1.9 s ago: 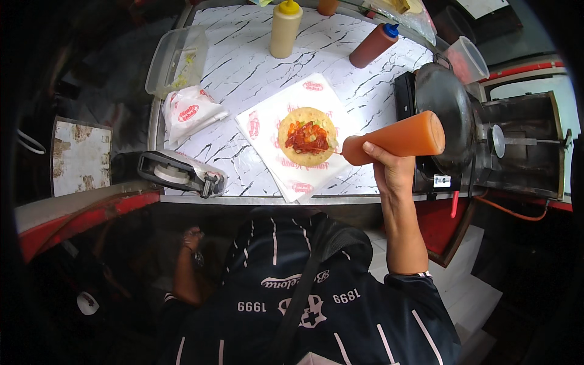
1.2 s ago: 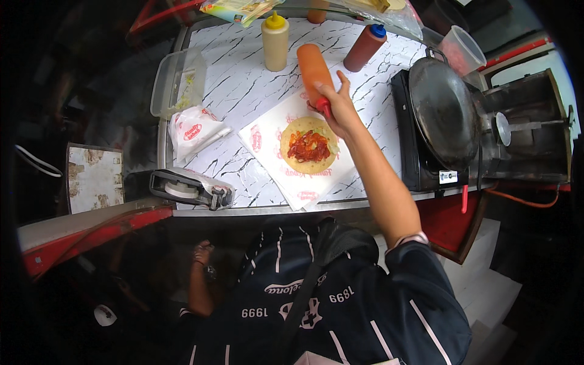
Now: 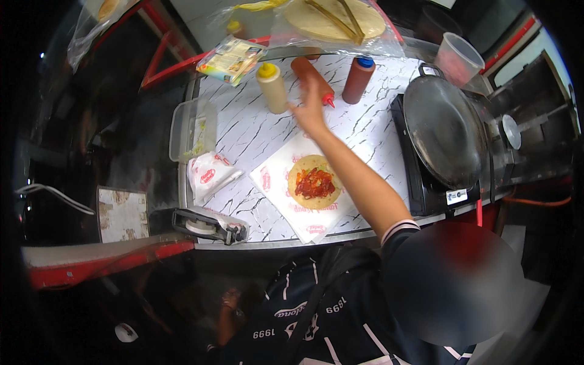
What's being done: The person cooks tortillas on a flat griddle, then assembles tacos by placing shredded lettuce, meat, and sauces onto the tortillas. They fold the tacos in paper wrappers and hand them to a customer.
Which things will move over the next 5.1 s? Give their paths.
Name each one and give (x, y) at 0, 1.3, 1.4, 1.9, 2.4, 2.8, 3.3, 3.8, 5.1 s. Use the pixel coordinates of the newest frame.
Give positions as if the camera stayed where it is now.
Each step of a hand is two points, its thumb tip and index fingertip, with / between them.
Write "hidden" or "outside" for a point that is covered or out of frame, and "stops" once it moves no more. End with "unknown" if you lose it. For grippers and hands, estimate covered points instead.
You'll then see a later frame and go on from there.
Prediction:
mayonnaise bottle with yellow cap: (272, 89) (358, 163) (365, 159) (367, 164) (352, 161) (326, 157) (362, 162) (314, 120) (275, 93)
left hand: (239, 291)/(238, 290) (238, 277)/(237, 274) (240, 279)/(241, 278) (244, 274)/(242, 269) (244, 283)/(240, 278) (248, 288)/(247, 284) (252, 287)/(249, 283) (243, 272)/(242, 270) (298, 192)/(298, 182)
right hand: (284, 101)/(307, 75) (359, 174)/(367, 143) (364, 172)/(377, 142) (367, 169)/(381, 143) (351, 165)/(365, 134) (326, 161)/(337, 131) (358, 169)/(367, 140) (310, 110)/(314, 105) (364, 181)/(369, 173)

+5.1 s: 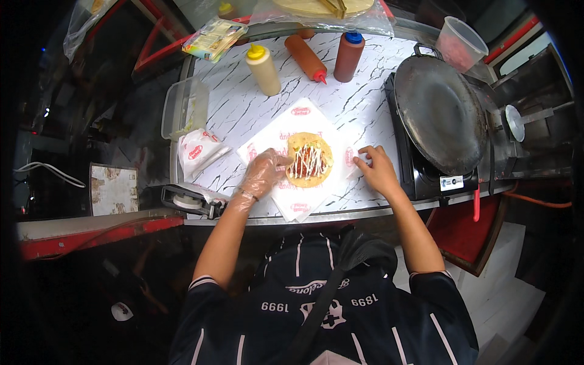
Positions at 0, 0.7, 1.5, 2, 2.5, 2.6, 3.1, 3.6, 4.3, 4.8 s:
tortilla with meat filling: (308, 160) (311, 157) (309, 174) (300, 188) hidden hidden hidden hidden hidden hidden
printed paper wrapper for the rolled tortilla: (301, 161) (300, 157) (297, 160) (294, 161) (303, 157) (303, 157) (303, 151) (296, 153) (306, 139) (298, 130)
left hand: (286, 170)/(287, 160) (302, 166)/(309, 158) (300, 180)/(305, 171) (295, 203)/(302, 194) (305, 166)/(304, 160) (304, 182)/(303, 170) (302, 165)/(297, 158) (281, 176)/(274, 177) (287, 159)/(296, 148) (288, 147)/(287, 140)
right hand: (355, 161)/(360, 153) (311, 130)/(311, 127) (316, 225)/(307, 217) (312, 203)/(314, 198) (317, 164)/(319, 163) (316, 163)/(319, 162) (318, 168)/(320, 160) (307, 169)/(297, 151) (314, 161)/(307, 151) (314, 140)/(311, 135)

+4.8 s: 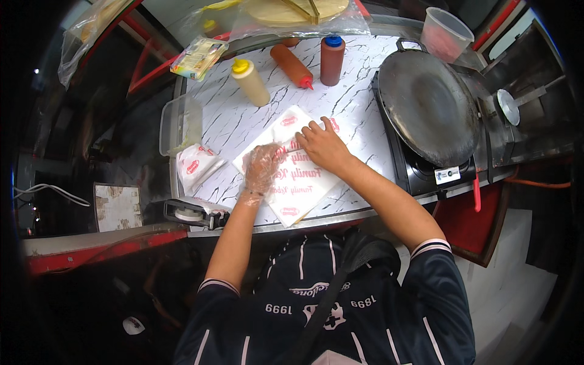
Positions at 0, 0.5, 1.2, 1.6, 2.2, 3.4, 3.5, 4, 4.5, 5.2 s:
printed paper wrapper for the rolled tortilla: (290, 137) (294, 121) (277, 175) (193, 208) (185, 209) (297, 176) (299, 187) (306, 176) (297, 179) (310, 169)
left hand: (282, 154)/(280, 147) (280, 135)/(275, 129) (296, 202)/(294, 198) (214, 231)/(220, 229) (204, 224)/(207, 223) (286, 196)/(290, 187) (288, 205)/(289, 200) (301, 190)/(290, 192) (324, 216)/(315, 186) (327, 215)/(322, 182)
right hand: (307, 145)/(303, 140) (306, 161)/(298, 145) (277, 191)/(291, 172) (212, 213)/(215, 207) (238, 211)/(244, 208) (311, 187)/(299, 178) (316, 196)/(311, 193) (307, 182)/(310, 165) (294, 173)/(293, 160) (238, 215)/(238, 215)

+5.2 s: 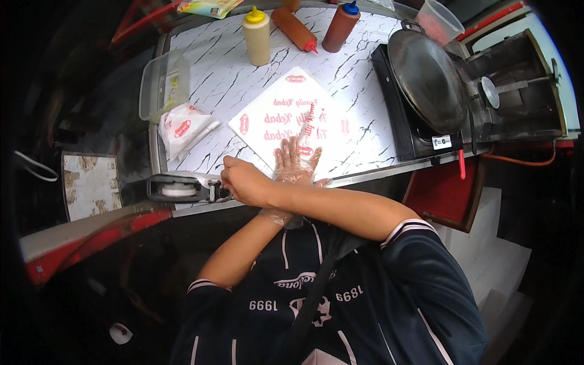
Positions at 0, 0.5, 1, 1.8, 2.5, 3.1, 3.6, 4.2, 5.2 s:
printed paper wrapper for the rolled tortilla: (308, 133) (307, 137) (303, 136) (304, 137) (304, 137) (304, 137) (301, 133) (319, 163) (282, 115)
translucent plastic bag: hidden hidden hidden hidden (322, 166) (309, 174) (234, 122) (284, 120) (289, 111)
left hand: (327, 180)/(321, 147) (323, 181)/(313, 148) (324, 180)/(319, 147) (257, 230)/(248, 204) (303, 155)/(308, 153) (257, 168)/(251, 169) (229, 127)/(219, 129) (270, 131)/(266, 120) (279, 160)/(272, 151)
right hand: (231, 185)/(232, 186) (307, 143)/(311, 131) (304, 112)/(315, 115) unknown

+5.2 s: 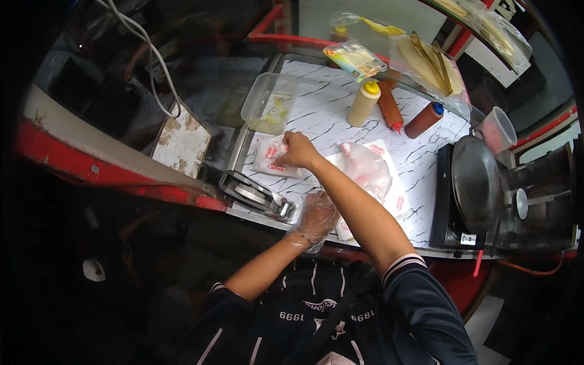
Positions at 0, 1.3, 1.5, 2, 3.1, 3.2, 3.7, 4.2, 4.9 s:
translucent plastic bag: (363, 173) (377, 177) (377, 177) (377, 177) (354, 169) (352, 169) (350, 164) (346, 176) (356, 162)
triangular paper-wrapped packet: (278, 153) (360, 223) (360, 225) (371, 227) (354, 163) hidden hidden hidden hidden
triangular paper-wrapped packet: (276, 167) (276, 167) (276, 167) (276, 167) (276, 167) (276, 167) (282, 156) (386, 179) hidden
left hand: (340, 209)/(337, 200) (348, 225)/(341, 199) (344, 226)/(341, 200) (367, 227)/(363, 212) (344, 207)/(342, 206) (344, 208)/(344, 204) (352, 208)/(349, 206) (340, 199)/(345, 193) (349, 188)/(355, 169)
right hand: (275, 164)/(284, 143) (371, 204)/(370, 206) (368, 211)/(370, 209) (383, 225)/(376, 204) (364, 181)/(375, 168) (350, 180)/(353, 164) (278, 167)/(289, 139) (382, 176)/(385, 158) (359, 162)/(361, 155)

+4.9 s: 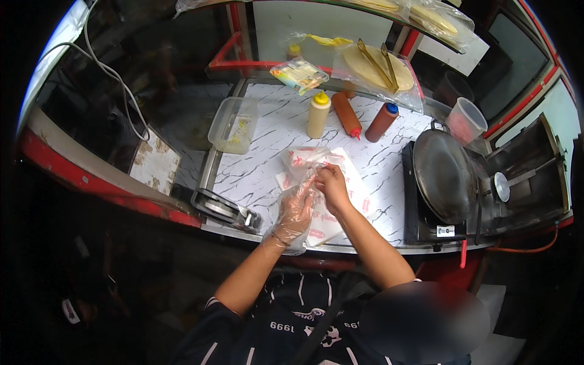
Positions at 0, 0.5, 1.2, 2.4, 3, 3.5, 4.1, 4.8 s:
orange sauce bottle with red cap: (347, 115) (347, 115) (347, 115) (347, 115) (345, 115) (351, 138) (432, 295) (464, 304)
translucent plastic bag: (308, 169) (305, 167) (211, 335) (143, 312) (225, 262) hidden hidden hidden
left hand: (309, 195)/(313, 176) (308, 126)/(312, 102) (196, 314)/(200, 282) (166, 301)/(169, 288) (338, 128)/(345, 119) (350, 151)/(363, 134) (427, 315)/(442, 290) (451, 301)/(453, 295)
right hand: (320, 171)/(324, 164) (345, 140)/(338, 135) (171, 308)/(163, 308) (178, 316)/(158, 310) (410, 280)/(411, 273) (404, 290)/(409, 282) (410, 306)/(438, 290) (465, 298)/(467, 299)

